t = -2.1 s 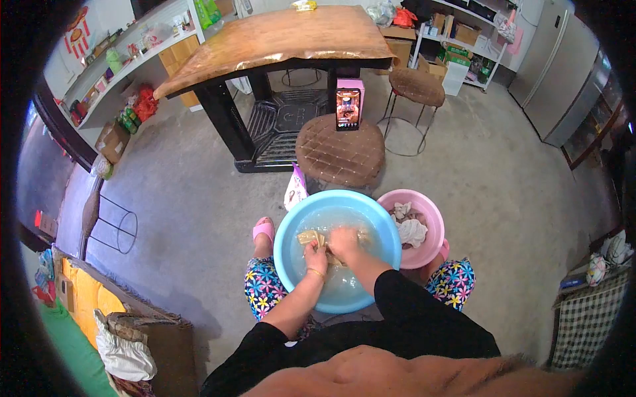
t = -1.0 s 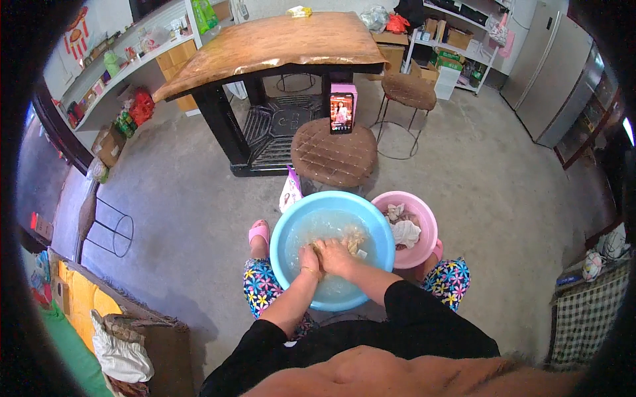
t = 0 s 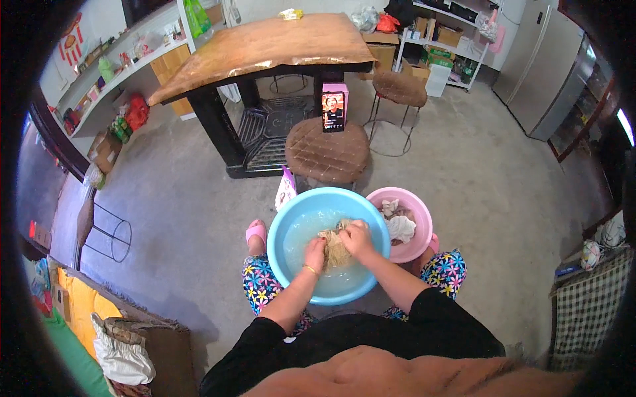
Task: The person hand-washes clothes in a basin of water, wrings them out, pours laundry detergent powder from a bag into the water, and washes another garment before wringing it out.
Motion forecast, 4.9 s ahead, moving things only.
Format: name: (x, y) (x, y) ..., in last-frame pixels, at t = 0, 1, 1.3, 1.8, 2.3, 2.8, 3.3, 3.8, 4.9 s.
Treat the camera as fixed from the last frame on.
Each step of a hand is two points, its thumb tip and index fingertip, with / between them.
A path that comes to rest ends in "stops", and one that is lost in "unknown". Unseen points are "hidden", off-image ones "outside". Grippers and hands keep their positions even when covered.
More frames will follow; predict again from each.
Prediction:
left hand: (322, 240)/(326, 240) (320, 242)/(326, 245) (313, 240)/(327, 238) (313, 244)/(326, 242) (314, 247)/(322, 247) (306, 240)/(321, 234) stops
right hand: (341, 237)/(340, 232) (339, 225)/(342, 217) (333, 235)/(334, 221) (324, 246)/(328, 242) (324, 233)/(327, 234) (325, 239)/(325, 236) (323, 249)/(327, 245) (321, 233)/(324, 234) (326, 251)/(330, 245)

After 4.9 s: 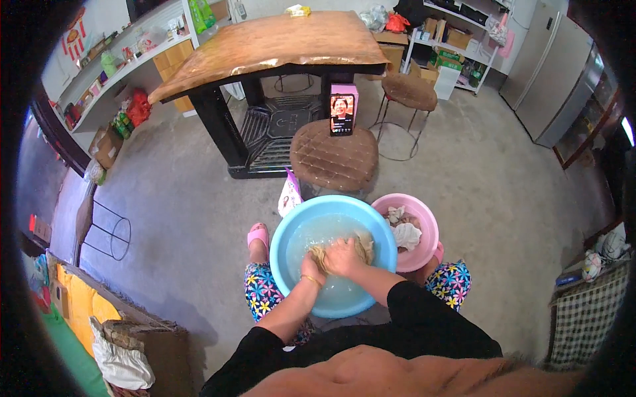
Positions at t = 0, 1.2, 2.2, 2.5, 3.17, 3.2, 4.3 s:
left hand: (310, 249)/(323, 245) (316, 251)/(327, 249) (320, 252)/(331, 249) (316, 252)/(328, 249) (322, 256)/(330, 253) (322, 255)/(330, 253) (314, 249)/(329, 246)
right hand: (327, 260)/(331, 254) (338, 249)/(341, 236) (331, 261)/(324, 243) (324, 266)/(327, 261) (321, 244)/(325, 243) (320, 243)/(325, 242) (325, 249)/(326, 246)

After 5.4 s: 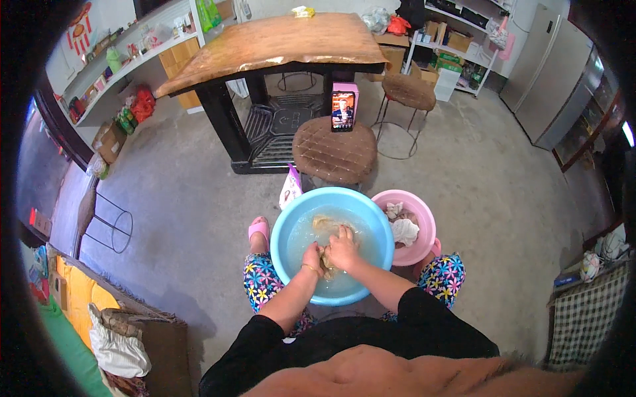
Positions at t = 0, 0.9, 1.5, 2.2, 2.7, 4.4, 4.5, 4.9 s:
tan garment with black print: (329, 244) (336, 243) (340, 254) (339, 237) (343, 234) (338, 231) stops
left hand: (316, 242)/(323, 246) (311, 240)/(305, 237) (331, 248)/(325, 238) (315, 227)/(316, 215) (306, 216)/(307, 215) (306, 201)/(312, 193) (305, 204)/(310, 198) (300, 212)/(302, 210)
right hand: (329, 248)/(334, 241) (348, 227)/(343, 230) (357, 215)/(346, 222) (366, 234)/(357, 222) (374, 216)/(364, 202) (379, 202)/(372, 196) (380, 202)/(373, 196) (380, 192)/(371, 189)

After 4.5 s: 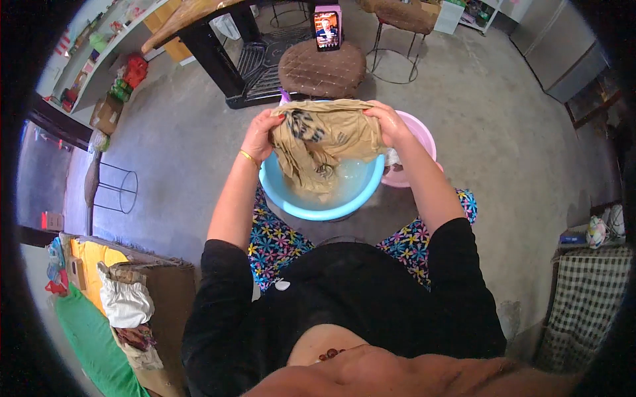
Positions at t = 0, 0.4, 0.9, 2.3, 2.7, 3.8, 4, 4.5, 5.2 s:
tan garment with black print: (320, 142) (324, 142) (324, 149) (327, 140) (324, 159) (326, 184) (324, 176) (325, 137) (317, 96)
left hand: (282, 116)/(288, 110) (283, 128)/(286, 126) (335, 151)/(337, 138) (272, 116)/(274, 104) (311, 143)/(306, 140) (320, 153)/(317, 150) (325, 141)/(319, 135) (331, 78)/(323, 76) (268, 40)/(275, 30)
right hand: (366, 112)/(359, 107) (364, 101)/(354, 99) (332, 99)/(324, 103) (355, 82)/(355, 83) (343, 118)/(346, 106) (323, 149)/(325, 143) (325, 137)/(321, 132) (347, 79)/(351, 52) (332, 114)/(339, 100)

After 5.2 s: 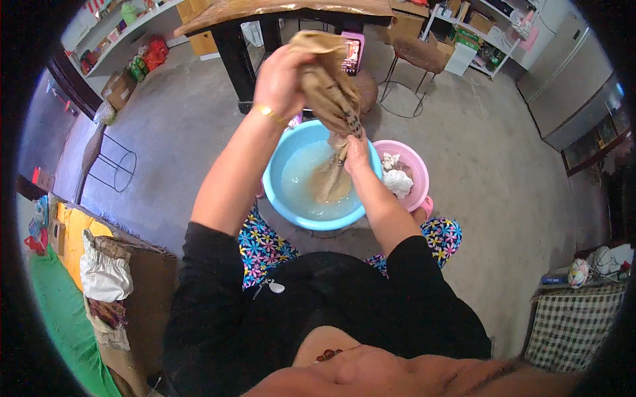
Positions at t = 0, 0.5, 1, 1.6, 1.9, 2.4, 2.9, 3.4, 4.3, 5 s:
tan garment with black print: (336, 114) (332, 153) (321, 173) (331, 171) (329, 174) (332, 177) (328, 178) (330, 176) (322, 177) (323, 185)
left hand: (310, 56)/(317, 48) (299, 163)/(304, 166) (313, 158)/(323, 156) (322, 159)/(337, 155) (317, 162)/(330, 158) (321, 163)/(334, 160) (321, 167)/(333, 164) (322, 163)/(334, 161) (321, 169)/(335, 164) (322, 173)/(334, 169)
right hand: (343, 133)/(351, 122) (345, 135)/(346, 125) (317, 182)/(319, 160) (348, 183)/(337, 152) (347, 185)/(342, 167) (347, 186)/(338, 190) (343, 177)/(346, 162) (345, 176)/(332, 181) (322, 190)/(311, 169) (326, 171)/(331, 168)

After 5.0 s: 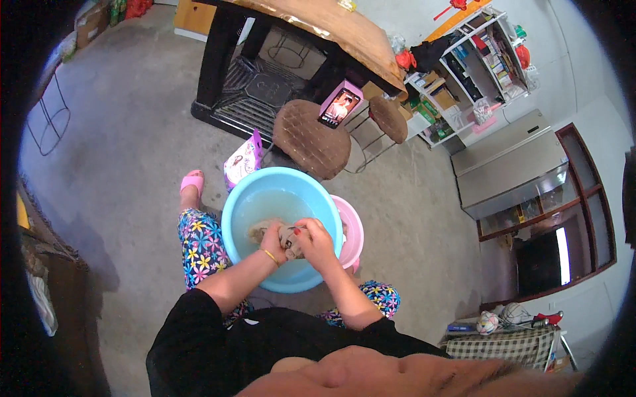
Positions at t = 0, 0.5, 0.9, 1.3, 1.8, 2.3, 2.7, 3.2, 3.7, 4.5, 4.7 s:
tan garment with black print: (285, 238) (297, 243) (305, 248) (303, 253) (299, 249) (302, 248) (301, 254) (302, 257) (297, 250) (314, 209) (310, 207)
left hand: (281, 222)/(294, 222) (288, 226)/(307, 229) (303, 237)/(315, 242) (306, 239)/(314, 247) (307, 229)/(314, 237) (302, 227)/(318, 231) (301, 232)/(315, 241) (295, 233)/(306, 238) (292, 229)/(305, 236) (314, 210)/(309, 193) (324, 225)/(321, 203)
right hand: (300, 230)/(302, 227) (306, 225)/(288, 218) (306, 213)/(297, 210) (297, 220)/(297, 213) (322, 201)/(304, 209) (340, 209)/(320, 200) (302, 213)/(301, 215) (286, 218)/(288, 219) (290, 211)/(294, 200) (351, 226)/(345, 218) (339, 217)/(331, 217)

